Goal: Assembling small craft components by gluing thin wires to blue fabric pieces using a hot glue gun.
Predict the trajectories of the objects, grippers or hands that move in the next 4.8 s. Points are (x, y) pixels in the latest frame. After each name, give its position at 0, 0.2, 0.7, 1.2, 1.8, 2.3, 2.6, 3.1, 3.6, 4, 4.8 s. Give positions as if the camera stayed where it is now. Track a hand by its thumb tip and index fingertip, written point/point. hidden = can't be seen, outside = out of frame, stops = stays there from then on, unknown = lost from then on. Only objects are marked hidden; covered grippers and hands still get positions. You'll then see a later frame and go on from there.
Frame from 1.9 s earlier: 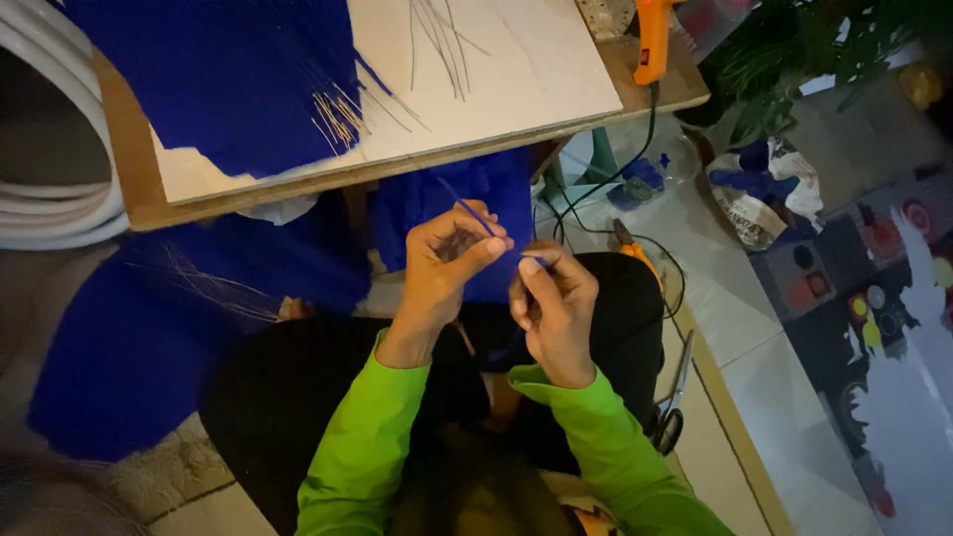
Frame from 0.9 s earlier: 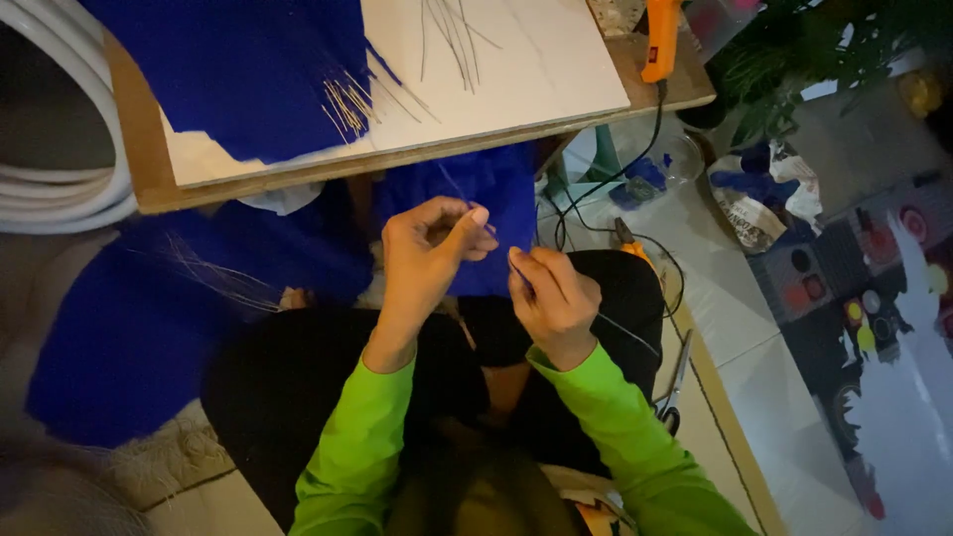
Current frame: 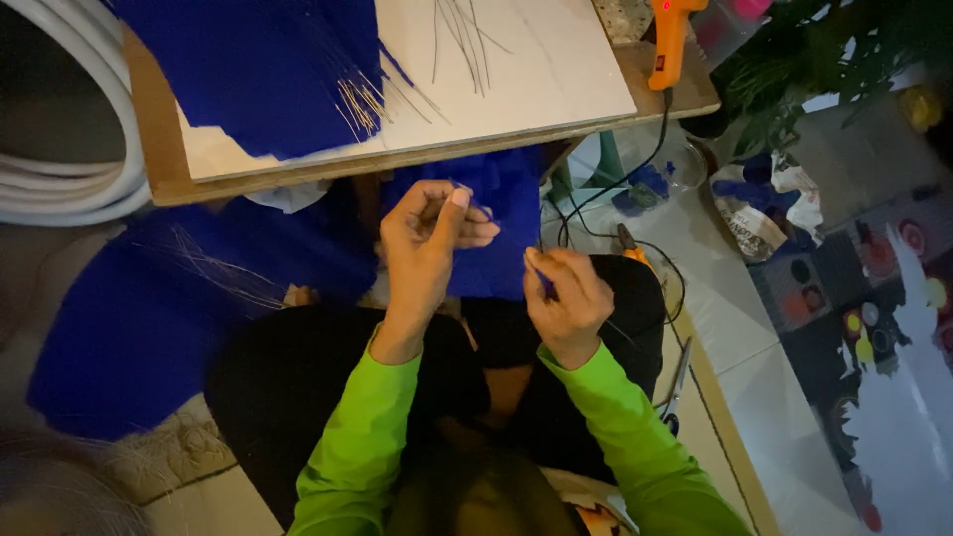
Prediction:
left hand: (460, 192)/(470, 196) (499, 221)/(499, 196) (504, 221)/(504, 234) (505, 220)/(495, 232) (488, 209)/(481, 220) (510, 223)/(498, 231) (508, 217)/(494, 228) (509, 228)/(517, 224) (505, 233)/(501, 240) (508, 223)/(500, 231) (511, 233)/(511, 241)
right hand: (534, 249)/(530, 251) (525, 240)/(527, 241) (524, 235)/(515, 239) (517, 246)/(518, 241) (576, 263)/(578, 236) (514, 248)/(514, 243) (510, 252)/(510, 244) (513, 258)/(515, 259) (515, 260)/(511, 259) (514, 251)/(514, 248) (521, 259)/(519, 254)

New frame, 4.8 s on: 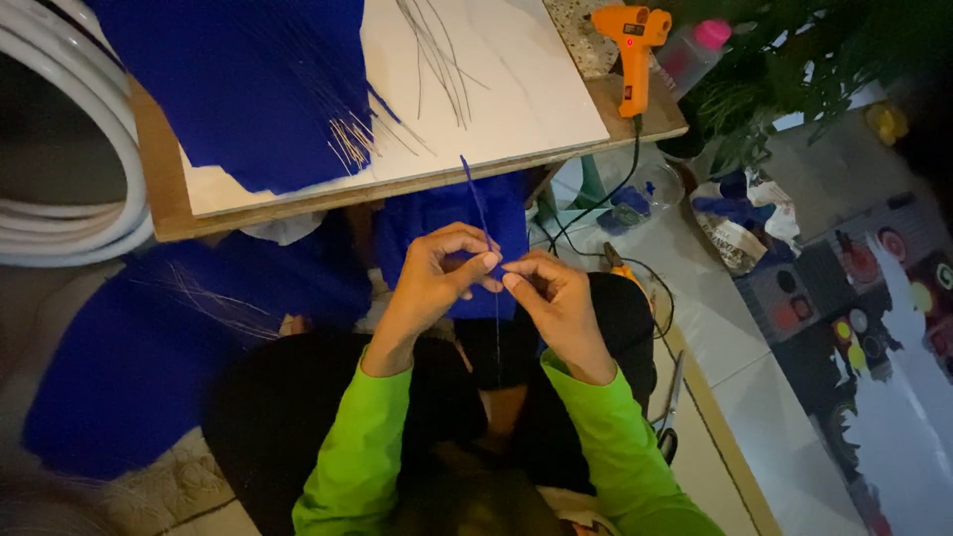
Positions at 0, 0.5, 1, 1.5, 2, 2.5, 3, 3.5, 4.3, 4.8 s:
thin wire wrapped with blue fabric strip: (488, 241) (500, 243) (496, 241) (502, 242) (503, 246) (501, 253) (496, 242) (500, 251) (457, 224) (431, 219)
orange hot glue gun: (634, 37) (634, 37) (634, 37) (634, 37) (634, 37) (634, 37) (634, 37) (634, 37) (634, 37) (664, 66)
left hand: (493, 254)/(493, 261) (499, 249)/(505, 251) (501, 257)/(499, 259) (501, 257)/(508, 253) (506, 262)/(501, 263) (504, 269)/(508, 269) (503, 259)/(502, 259) (505, 269)/(506, 263) (473, 241)/(471, 246) (450, 227)/(450, 236)
right hand: (504, 278)/(502, 273) (496, 276)/(499, 278) (509, 280)/(507, 282) (501, 278)/(504, 280) (514, 278)/(513, 281) (505, 284)/(507, 289) (513, 276)/(513, 275) (511, 287)/(514, 294) (618, 180)/(640, 159) (626, 77)/(630, 95)

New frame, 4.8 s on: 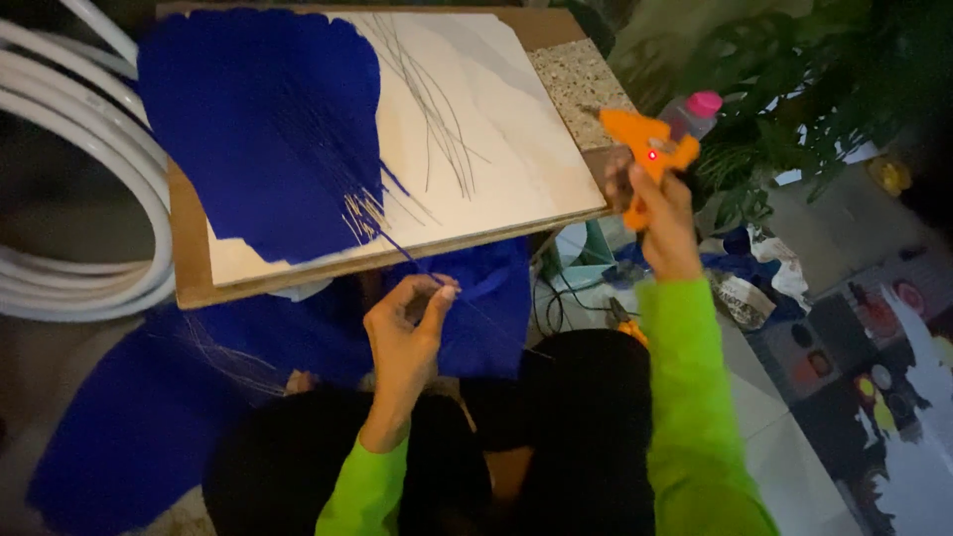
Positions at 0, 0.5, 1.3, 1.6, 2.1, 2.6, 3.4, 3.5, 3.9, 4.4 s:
thin wire wrapped with blue fabric strip: (433, 278) (429, 283) (441, 289) (442, 291) stops
orange hot glue gun: (649, 150) (579, 345) (554, 361) (552, 363) (558, 361) (558, 363) (560, 369) stops
left hand: (451, 286)/(451, 294) (443, 295)/(443, 298) (456, 299)/(456, 302) stops
right hand: (617, 144)/(622, 160) (591, 350)/(593, 382) (550, 372)/(554, 375) (551, 374)/(554, 372) (554, 369)/(562, 372) (554, 374)/(575, 382) (555, 375)/(575, 388) (551, 375)/(576, 392) (557, 374)/(583, 399) (562, 375)/(588, 395)

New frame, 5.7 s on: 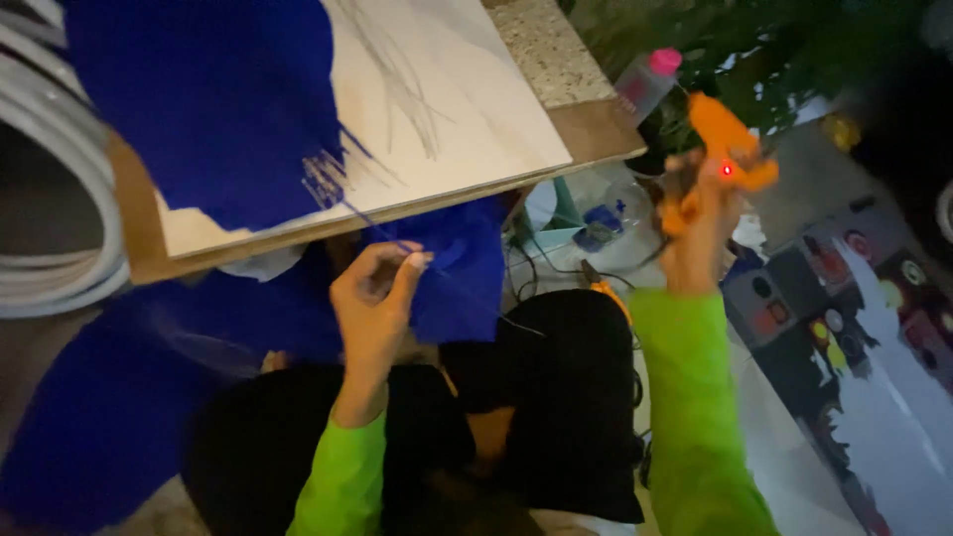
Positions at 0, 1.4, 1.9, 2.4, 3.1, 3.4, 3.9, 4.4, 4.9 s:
thin wire wrapped with blue fabric strip: (405, 249) (427, 254) (432, 257) (438, 263) (431, 256) (436, 263) (447, 256) (454, 267) (451, 265)
orange hot glue gun: (724, 155) (589, 69) stops
left hand: (426, 256)/(419, 261) (445, 265)/(437, 271) (453, 268)/(446, 275) (457, 273)/(444, 274) (456, 265)/(444, 272) (463, 283)/(460, 277) (466, 270)/(453, 276) (473, 291)/(467, 282) (472, 279)/(464, 282)
right hand: (722, 156)/(707, 155) (509, 290)/(461, 293) (487, 285)/(491, 283) (486, 298)/(480, 301) (483, 293)/(482, 294) (484, 296)/(484, 297) (481, 297)/(475, 297) (494, 298)/(492, 297) (496, 292)/(484, 293)

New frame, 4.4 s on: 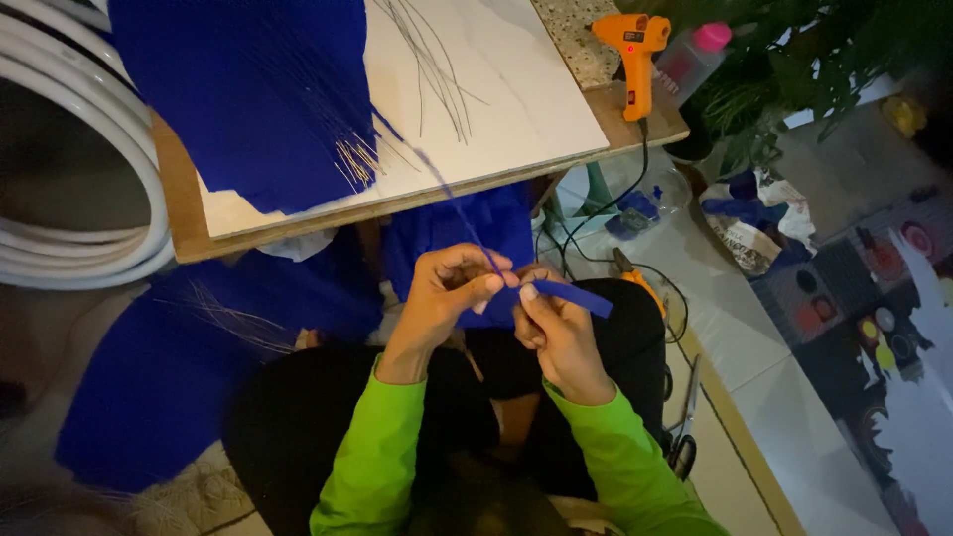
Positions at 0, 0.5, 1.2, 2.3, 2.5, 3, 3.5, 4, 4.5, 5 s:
left hand: (505, 279)/(500, 270) (505, 267)/(496, 270) (503, 262)/(492, 269) (514, 269)/(504, 271) (507, 262)/(498, 264) (511, 260)/(502, 266) (516, 271)/(511, 271) (506, 261)/(504, 266) (511, 270)/(512, 260) (509, 271)/(501, 275)

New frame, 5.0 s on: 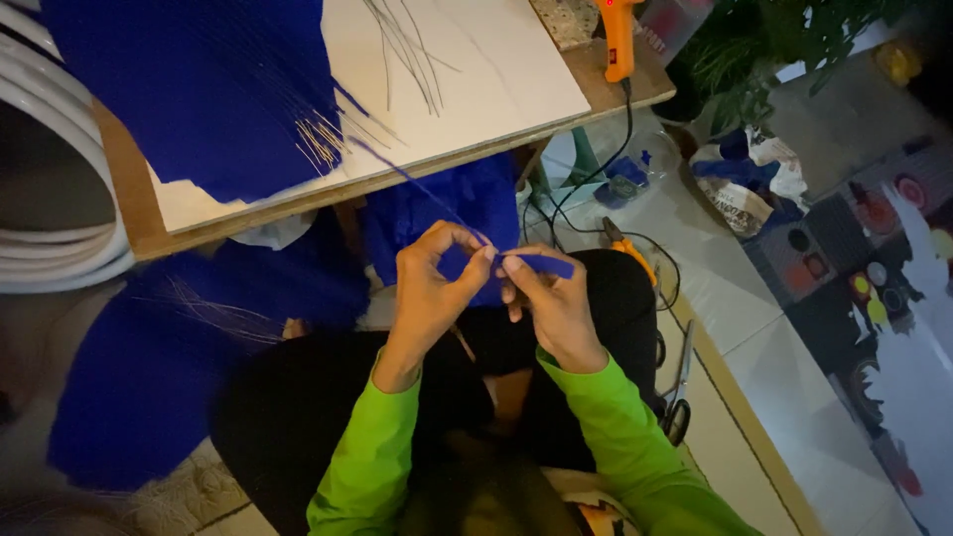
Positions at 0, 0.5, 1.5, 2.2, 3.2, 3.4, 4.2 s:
thin wire wrapped with blue fabric strip: (468, 228) (470, 226) (415, 223) (380, 217) (411, 219) stops
orange hot glue gun: (618, 16) (618, 16) (618, 16) (609, 158) (547, 273) stops
left hand: (491, 250)/(483, 254) (490, 246)/(486, 255) (439, 235)/(432, 240) (407, 220)/(398, 230) (443, 227)/(436, 237) stops
right hand: (509, 260)/(505, 259) (500, 260)/(504, 257) (624, 122)/(648, 75) (608, 186)/(623, 193) (547, 288)/(550, 287) (559, 294)/(563, 298) (554, 292)/(574, 305)

